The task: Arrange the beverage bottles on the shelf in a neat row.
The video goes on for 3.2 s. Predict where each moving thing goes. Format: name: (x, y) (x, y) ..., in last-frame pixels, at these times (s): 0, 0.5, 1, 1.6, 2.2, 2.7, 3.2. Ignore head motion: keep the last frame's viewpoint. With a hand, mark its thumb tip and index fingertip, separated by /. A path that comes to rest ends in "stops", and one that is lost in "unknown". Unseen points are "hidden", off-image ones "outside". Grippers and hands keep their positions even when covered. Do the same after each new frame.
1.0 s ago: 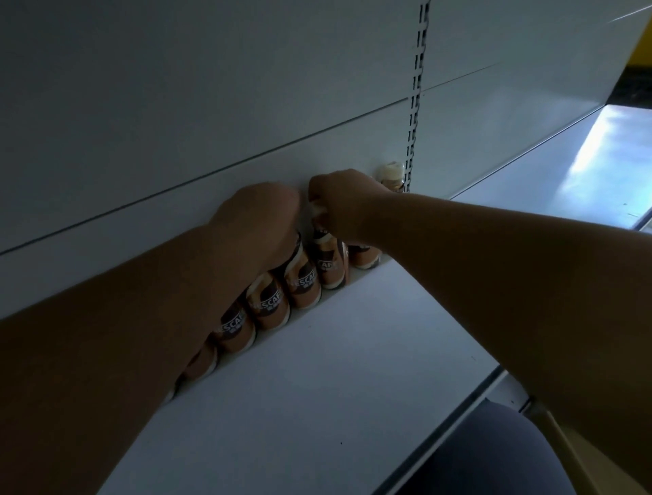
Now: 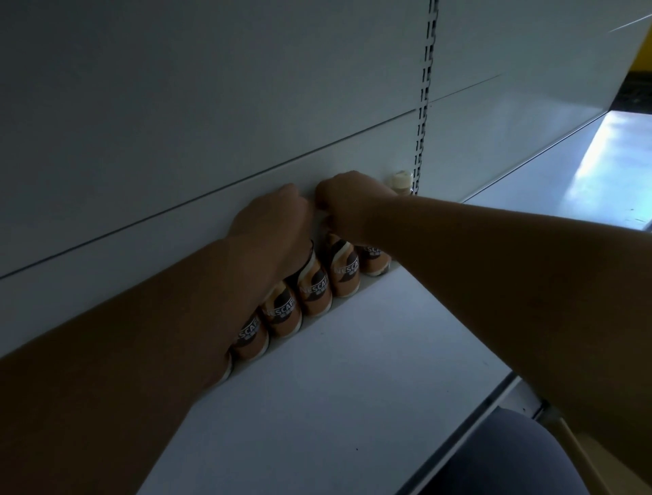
brown Nescafe coffee bottle: (312, 279) (312, 279) (348, 262) stops
brown Nescafe coffee bottle: (341, 260) (342, 260) (382, 238) stops
brown Nescafe coffee bottle: (373, 252) (373, 252) (411, 229) (412, 224) (403, 228) (401, 228) (406, 223)
left hand: (303, 227)/(302, 216) (314, 230)/(308, 212) (384, 190)/(380, 163) (383, 200)/(374, 187) (380, 196)/(367, 184) (379, 195)/(369, 184) (382, 192)/(370, 179)
right hand: (324, 214)/(320, 201) (328, 213)/(320, 199) (405, 198)/(390, 177) (396, 190)/(394, 173) (390, 189)/(376, 177) (386, 188)/(374, 175) (398, 189)/(391, 153)

